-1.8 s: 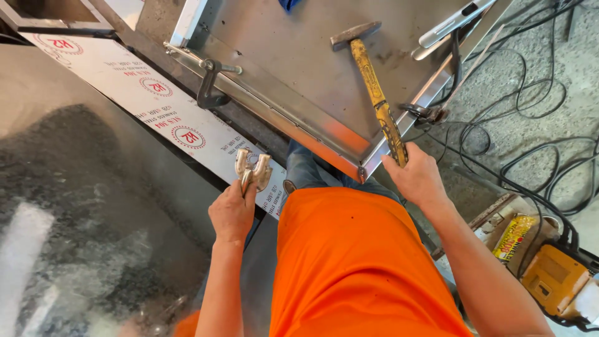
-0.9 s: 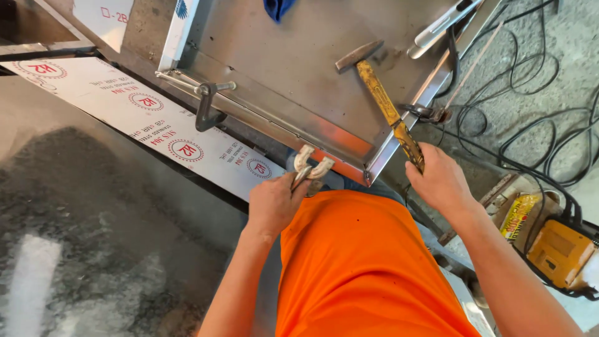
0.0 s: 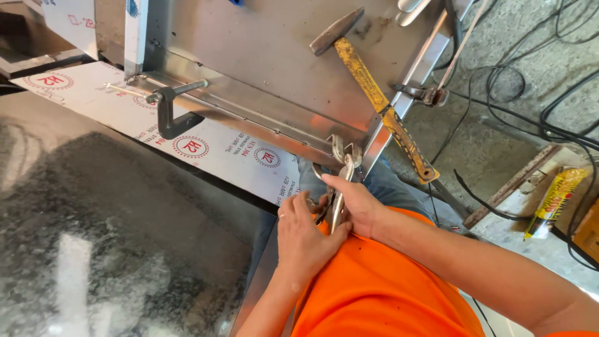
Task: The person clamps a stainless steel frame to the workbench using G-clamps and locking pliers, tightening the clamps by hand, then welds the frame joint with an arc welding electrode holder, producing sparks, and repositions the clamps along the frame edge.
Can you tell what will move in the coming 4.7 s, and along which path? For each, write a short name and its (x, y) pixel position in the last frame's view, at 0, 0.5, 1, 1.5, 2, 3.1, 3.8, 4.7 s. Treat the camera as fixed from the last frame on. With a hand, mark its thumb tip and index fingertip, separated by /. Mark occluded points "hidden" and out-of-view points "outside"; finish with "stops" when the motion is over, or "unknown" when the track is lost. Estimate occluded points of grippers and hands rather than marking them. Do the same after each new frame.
silver locking pliers: (340, 192) (331, 185) (339, 185) (336, 182) (341, 186) (337, 185) (335, 188) (315, 194)
black G-clamp: (166, 112) (166, 112) (166, 112) (166, 112) (166, 112) (166, 112) (166, 112) (143, 117)
left hand: (341, 222)/(303, 195) (320, 215)/(322, 208) (311, 232)/(305, 243) (340, 250)/(315, 254) (348, 245)/(317, 220) (339, 244)/(315, 205) (328, 237)/(312, 213) (167, 111)/(159, 106)
right hand: (326, 177)/(323, 194) (319, 191)/(314, 196) (326, 196)/(323, 191) (323, 193)/(322, 192) (327, 184)/(327, 195) (324, 190)/(324, 199) (325, 190)/(326, 198) (132, 107)/(109, 73)

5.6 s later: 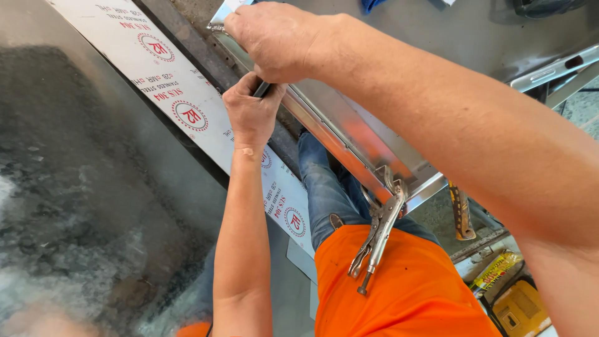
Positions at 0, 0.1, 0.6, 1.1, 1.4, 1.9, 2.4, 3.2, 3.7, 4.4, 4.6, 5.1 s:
black G-clamp: (262, 88) (258, 90) (264, 86) (297, 100) (303, 106) (304, 114) (309, 111) (305, 133) (327, 100) (313, 139) stops
left hand: (284, 78)/(273, 82) (285, 78)/(275, 79) (282, 87)/(276, 83) (310, 98)/(302, 101) (316, 105)/(306, 109) (323, 109)/(312, 107) (323, 109)/(310, 113) (288, 139)/(285, 132) (275, 133)/(269, 126) (282, 132)/(305, 150) stops
right hand: (266, 63)/(252, 44) (267, 79)/(248, 66) (281, 122)/(290, 81) (315, 82)/(313, 71) (334, 85)/(307, 78) (321, 104)/(303, 102) (338, 112)/(366, 108) (323, 172)/(320, 107) (297, 119)/(320, 115) (371, 113)/(366, 106) (374, 101)/(363, 89) (364, 112)/(364, 107)

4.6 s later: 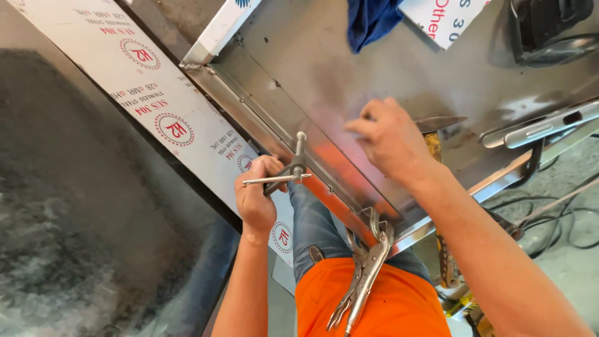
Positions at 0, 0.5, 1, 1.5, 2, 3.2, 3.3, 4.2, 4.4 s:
black G-clamp: (285, 176) (283, 173) (296, 169) (295, 171) (288, 174) (291, 166) (295, 165) (281, 181) (281, 181)
black welding electrode holder: (501, 223) (501, 223) (501, 223) (501, 223) (501, 223) (501, 223) (501, 223) (501, 223) (488, 229)
stainless steel tray frame: (384, 84) (384, 84) (384, 84) (384, 84) (384, 84) (384, 84) (384, 84) (384, 115) (375, 109)
left hand: (253, 162)/(279, 181) (251, 161)/(277, 182) (255, 155)/(278, 173) (252, 148)/(270, 166) (262, 152)/(282, 158) (245, 181)/(259, 170) (240, 182)/(256, 169) (227, 122)/(259, 113) (212, 128)/(252, 120)
right hand: (359, 129)/(348, 116) (347, 138)/(348, 133) (405, 99)/(410, 101) (401, 71)/(405, 68) (273, 191)/(262, 154) (282, 117)/(275, 128) (287, 112)/(276, 127) (456, 231)/(466, 219) (465, 225)/(478, 207)

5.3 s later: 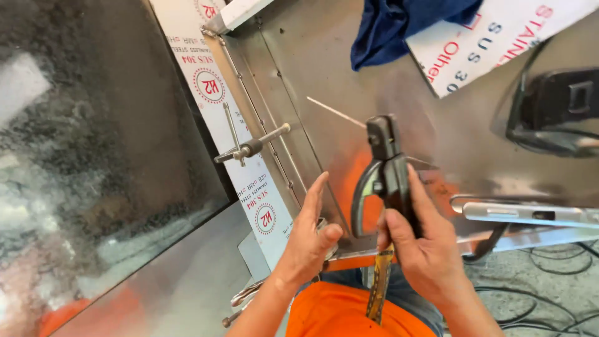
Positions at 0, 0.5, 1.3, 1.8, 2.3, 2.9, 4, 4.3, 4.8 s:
black G-clamp: (240, 152) (240, 152) (240, 152) (240, 152) (240, 152) (240, 152) (240, 152) (234, 130) (224, 131)
black welding electrode holder: (390, 178) (374, 173) (364, 167) (364, 166) (364, 165) (368, 166) (419, 259) (411, 252) (292, 289)
left hand: (337, 232)/(327, 171) (334, 193)/(317, 164) (327, 192)/(319, 171) (327, 193)/(319, 171) (329, 193)/(320, 171) (330, 195)/(319, 170) (222, 172)/(195, 146) (233, 138)/(229, 125) (206, 114)/(227, 132)
right hand: (394, 213)/(411, 163) (378, 200)/(389, 161) (370, 194)/(381, 156) (371, 195)/(382, 156) (371, 194)/(382, 155) (374, 198)/(389, 160) (407, 251)/(429, 250) (404, 245)/(422, 240) (324, 242)/(341, 250)

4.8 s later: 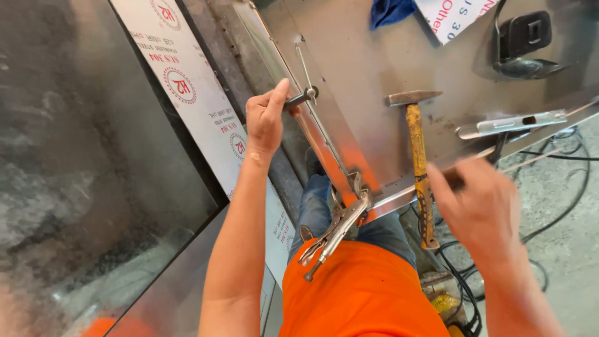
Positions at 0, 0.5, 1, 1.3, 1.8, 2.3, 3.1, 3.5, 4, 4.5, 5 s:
black G-clamp: (299, 98) (285, 91) (281, 97) (275, 98) (292, 103) (307, 130) (292, 144) (296, 144) (308, 141) (306, 144) (311, 138)
left hand: (283, 82)/(297, 102) (268, 79)/(282, 103) (271, 80)/(280, 105) (262, 80)/(280, 92) (275, 86)/(287, 111) (298, 119)/(308, 132) (283, 109)/(305, 113) (292, 114)/(302, 119) (292, 114)/(299, 121) stops
right hand: (432, 165)/(445, 171) (294, 104)/(306, 78) (297, 95)/(300, 84) (285, 99)/(273, 97) (316, 110)/(314, 106) (337, 121)/(336, 113) (312, 150)/(313, 139) (320, 157)/(319, 133) (325, 154)/(331, 111) (317, 131)/(344, 153) (349, 93)/(364, 106)

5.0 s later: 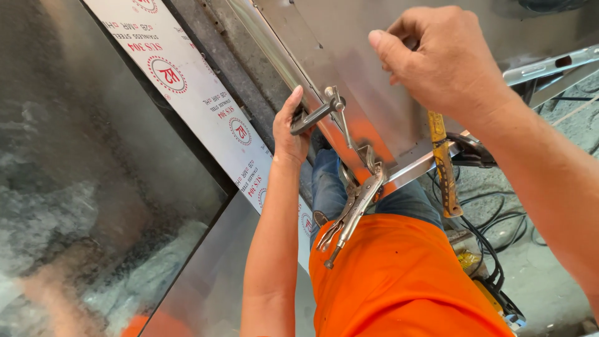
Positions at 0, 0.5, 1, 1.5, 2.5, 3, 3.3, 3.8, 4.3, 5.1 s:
yellow-handled hammer: (438, 131) (438, 131) (438, 131) (438, 131) (438, 131) (535, 124) (470, 153) (469, 177) (471, 179) (526, 149)
black G-clamp: (315, 115) (312, 117) (303, 130) (308, 131) (329, 130) stops
black welding electrode holder: (473, 152) (473, 152) (473, 152) (473, 152) (473, 152) (473, 152) (473, 152) (473, 152) (473, 152) (462, 162)
left hand: (296, 91)/(302, 101) (296, 91)/(308, 95) (296, 96)/(306, 101) (290, 123)/(297, 123) (357, 165)/(336, 167) (335, 166)/(323, 164) (343, 158)/(319, 149) (349, 153)/(337, 154) (370, 186)/(351, 184) (586, 246)/(499, 228)
right hand: (365, 53)/(381, 68) (342, 125)/(330, 77) (325, 119)/(340, 111) (415, 207)/(426, 203) (486, 195)/(489, 184) (439, 157)/(456, 132) (427, 149)/(440, 126) (421, 183)/(427, 156) (413, 188)/(406, 165) (453, 183)/(464, 160)

